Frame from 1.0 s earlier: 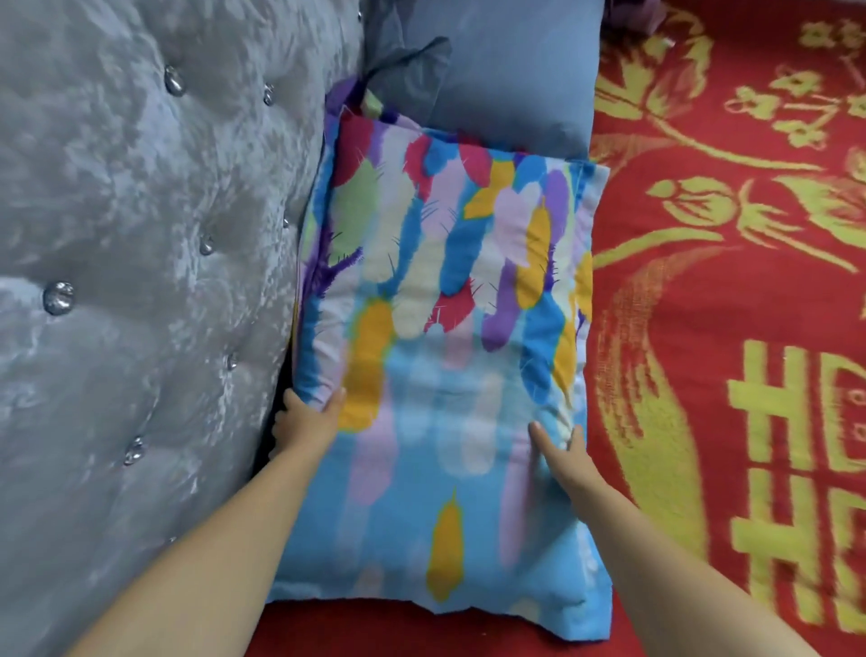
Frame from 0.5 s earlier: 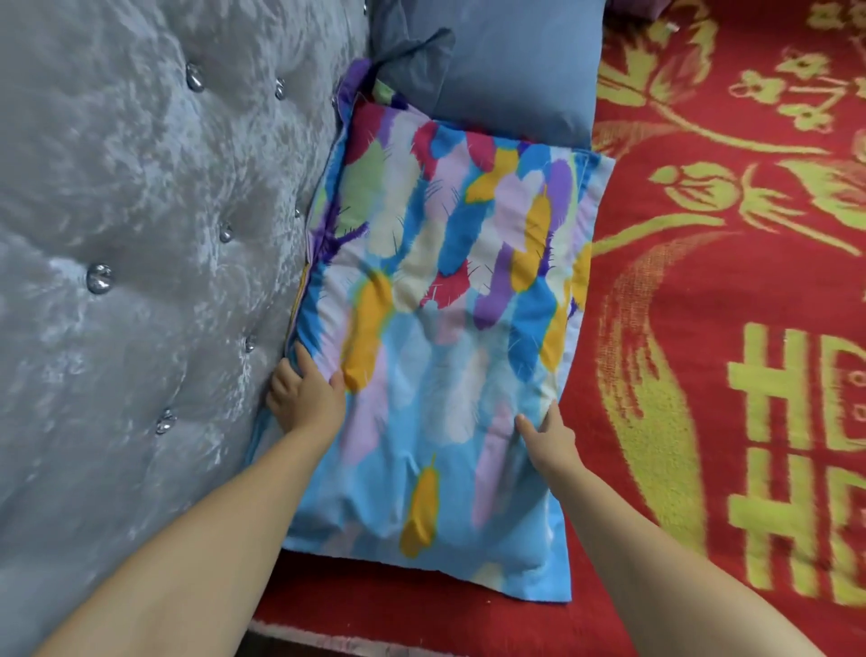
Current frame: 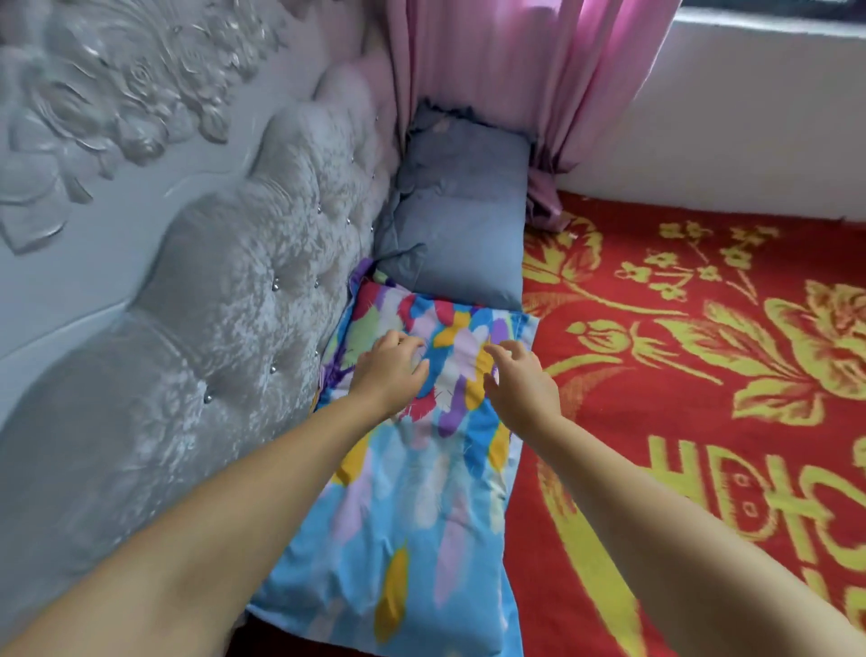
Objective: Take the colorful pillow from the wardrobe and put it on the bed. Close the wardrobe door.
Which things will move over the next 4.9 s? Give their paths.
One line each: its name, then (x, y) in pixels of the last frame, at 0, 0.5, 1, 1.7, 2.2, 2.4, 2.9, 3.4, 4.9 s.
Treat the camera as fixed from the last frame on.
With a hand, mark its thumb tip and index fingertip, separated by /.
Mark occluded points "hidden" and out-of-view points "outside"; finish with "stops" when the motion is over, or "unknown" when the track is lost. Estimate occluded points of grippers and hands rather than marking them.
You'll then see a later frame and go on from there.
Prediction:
left hand: (423, 360)/(417, 344) (458, 422)/(440, 385) outside unknown
right hand: (490, 373)/(488, 347) (577, 409)/(561, 364) outside unknown

